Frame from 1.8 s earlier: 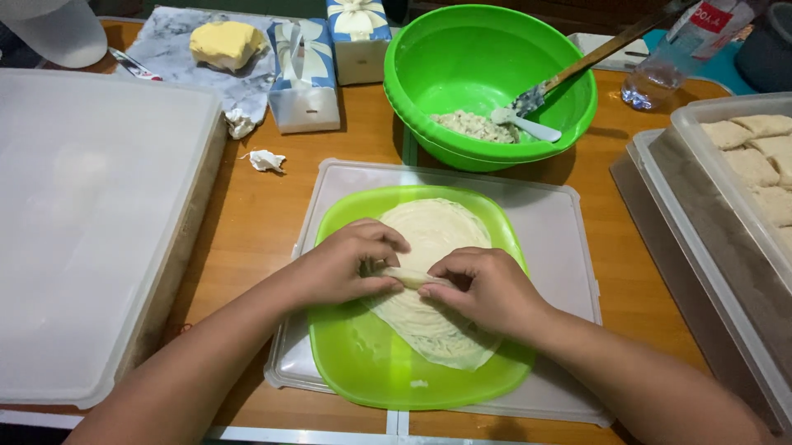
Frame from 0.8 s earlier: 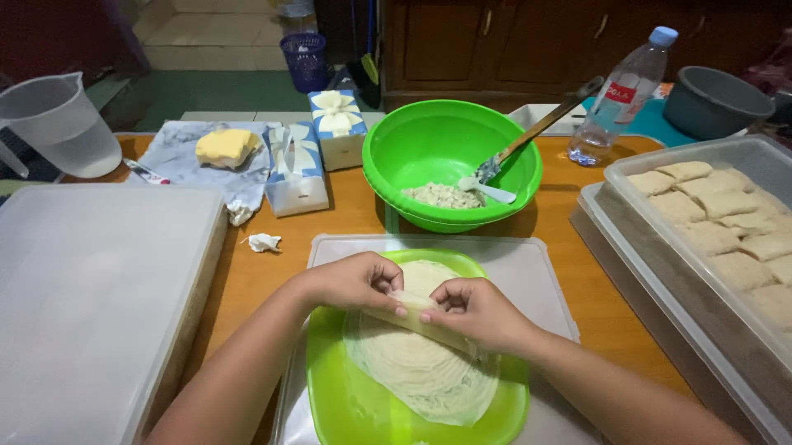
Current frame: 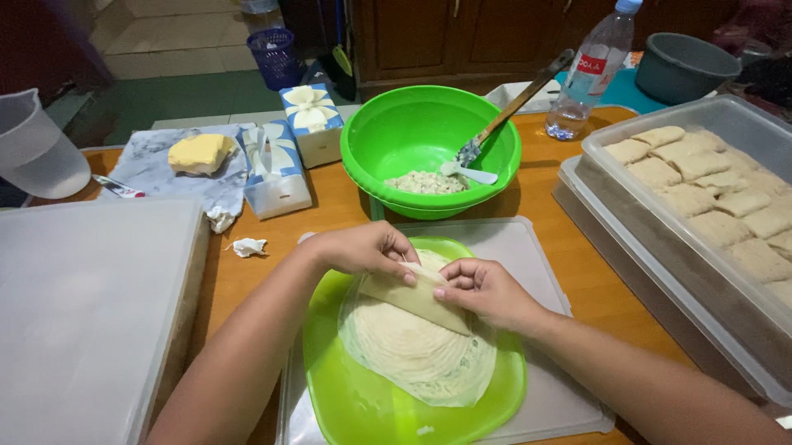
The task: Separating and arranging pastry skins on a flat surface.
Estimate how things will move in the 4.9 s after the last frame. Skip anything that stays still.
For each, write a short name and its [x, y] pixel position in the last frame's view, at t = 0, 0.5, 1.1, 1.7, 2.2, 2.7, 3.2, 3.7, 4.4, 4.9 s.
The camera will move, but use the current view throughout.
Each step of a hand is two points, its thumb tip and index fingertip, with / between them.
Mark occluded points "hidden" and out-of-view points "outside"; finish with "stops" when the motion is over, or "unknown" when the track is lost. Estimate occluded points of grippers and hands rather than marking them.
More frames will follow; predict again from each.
round pastry skin: [417, 294] [425, 285] [435, 274] [451, 257] [470, 233] [566, 248] [573, 284] [564, 266] [555, 281] [542, 274]
left hand: [411, 282]/[416, 279] [426, 270]/[430, 264] [446, 252]/[452, 244] [466, 230]/[476, 217] [490, 202]/[497, 188] [579, 210]/[588, 197] [569, 245]/[574, 237] [564, 234]/[569, 226] [550, 233]/[550, 225] [524, 223]/[521, 222]
right hand: [440, 292]/[436, 284] [452, 280]/[447, 276] [469, 262]/[466, 260] [489, 243]/[484, 236] [515, 214]/[508, 210] [611, 223]/[605, 214] [602, 255]/[594, 248] [603, 238]/[595, 231] [572, 234]/[572, 230] [541, 224]/[545, 221]

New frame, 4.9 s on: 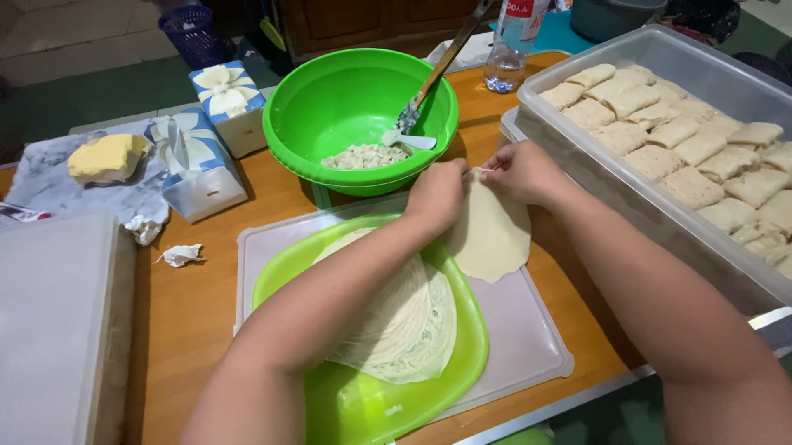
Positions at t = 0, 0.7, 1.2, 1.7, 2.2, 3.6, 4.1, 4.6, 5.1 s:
round pastry skin: [488, 229] [464, 249] stops
round pastry skin: [377, 303] [377, 303] [377, 303] [377, 303] [377, 303] [377, 303] [377, 303] [377, 303] [288, 337]
lime green plate of pastry skins: [375, 328] [375, 328] [368, 337] [341, 357] [297, 402] stops
left hand: [465, 180]/[463, 179] [372, 256]/[386, 235] [255, 396]/[272, 366] outside/[250, 435] outside [303, 419]/[295, 404] [312, 412]/[306, 402] [337, 403]/[312, 389] [337, 381]/[325, 383]
right hand: [482, 178]/[487, 175] [447, 216]/[449, 204] [438, 344]/[445, 326] [432, 314]/[447, 308] [357, 346]/[360, 329] [361, 365]/[330, 358] [357, 364]/[330, 360] [351, 359]/[332, 353] [348, 363]/[339, 352]

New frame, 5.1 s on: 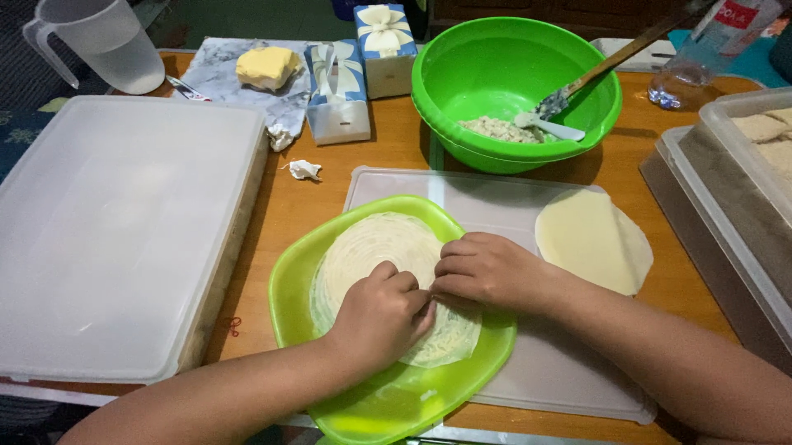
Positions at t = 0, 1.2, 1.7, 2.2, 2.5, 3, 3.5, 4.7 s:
left hand: [429, 312]/[418, 310] [425, 299]/[409, 299] [425, 299]/[414, 294] [426, 303]/[415, 270] [415, 295]/[411, 286] [412, 291]/[408, 281] [425, 313]/[393, 256] [383, 273]/[379, 290]
right hand: [446, 300]/[441, 287] [439, 290]/[433, 273] [437, 286]/[426, 272] [432, 278]/[423, 269] [433, 279]/[425, 267] [428, 288]/[411, 261] [427, 270]/[421, 262] [406, 259]/[397, 251]

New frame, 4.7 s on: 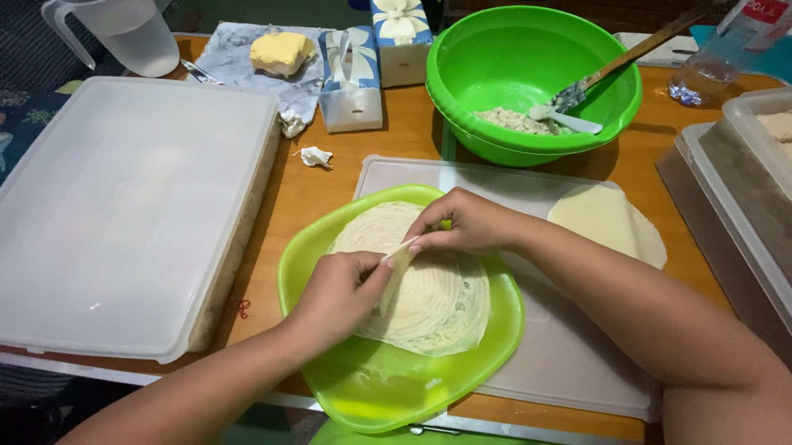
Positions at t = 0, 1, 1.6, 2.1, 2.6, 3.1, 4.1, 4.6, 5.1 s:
round pastry skin: [394, 260] [374, 251] [365, 245] [356, 238] [343, 220] [339, 195] [600, 245] [653, 267] [604, 315]
left hand: [392, 265]/[387, 282] [355, 238]/[366, 258] [363, 270]/[363, 258] [343, 252]/[349, 240] [317, 221]/[321, 211] [304, 189]/[307, 178] [572, 226]/[592, 201] [619, 246]/[634, 229] [592, 263]/[603, 254]
right hand: [415, 251]/[406, 243] [377, 219]/[374, 218] [360, 212]/[356, 211] [356, 201]/[355, 200] [338, 175]/[334, 172] [341, 151]/[337, 150] [655, 219]/[642, 207] [709, 280]/[698, 266] [655, 281]/[646, 284]

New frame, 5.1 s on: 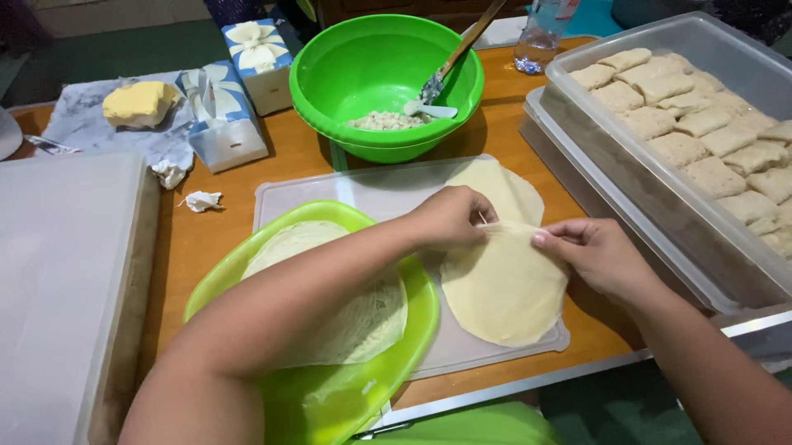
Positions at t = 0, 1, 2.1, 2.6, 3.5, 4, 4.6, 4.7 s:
round pastry skin: [505, 282] [488, 282] stops
lime green plate of pastry skins: [313, 321] [317, 319] [25, 315] [6, 308] [48, 275] stops
left hand: [483, 240]/[491, 228] [209, 377]/[189, 393] outside outside [439, 257]/[429, 236] [445, 246]/[445, 233] [445, 229]/[445, 209] [447, 230]/[447, 209]
right hand: [537, 240]/[533, 244] [425, 289]/[425, 255] [423, 285]/[412, 272] [482, 216]/[476, 203] [512, 237]/[518, 234] [499, 222]/[514, 214] [460, 241]/[449, 222] [458, 244]/[446, 225]

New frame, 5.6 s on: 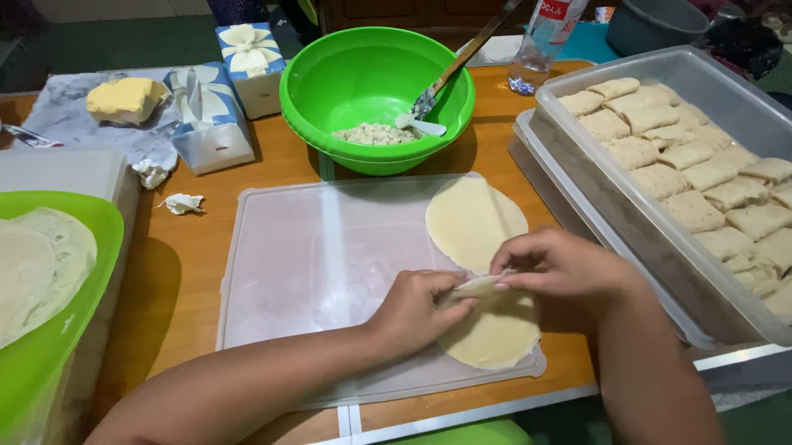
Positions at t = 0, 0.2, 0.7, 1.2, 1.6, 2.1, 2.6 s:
round pastry skin: [490, 321] [495, 325] [344, 264] [293, 288] [306, 279] stops
left hand: [472, 305]/[469, 292] [478, 315]/[477, 307] [339, 255]/[332, 245] [292, 257]/[295, 242] [302, 242]/[303, 228] [307, 235]/[304, 220] [399, 244]/[399, 226]
right hand: [505, 291]/[496, 281] [515, 292]/[507, 285] [378, 229]/[374, 221] [320, 234]/[325, 234] [328, 223]/[333, 221] [343, 218]/[346, 204] [514, 193]/[510, 181]

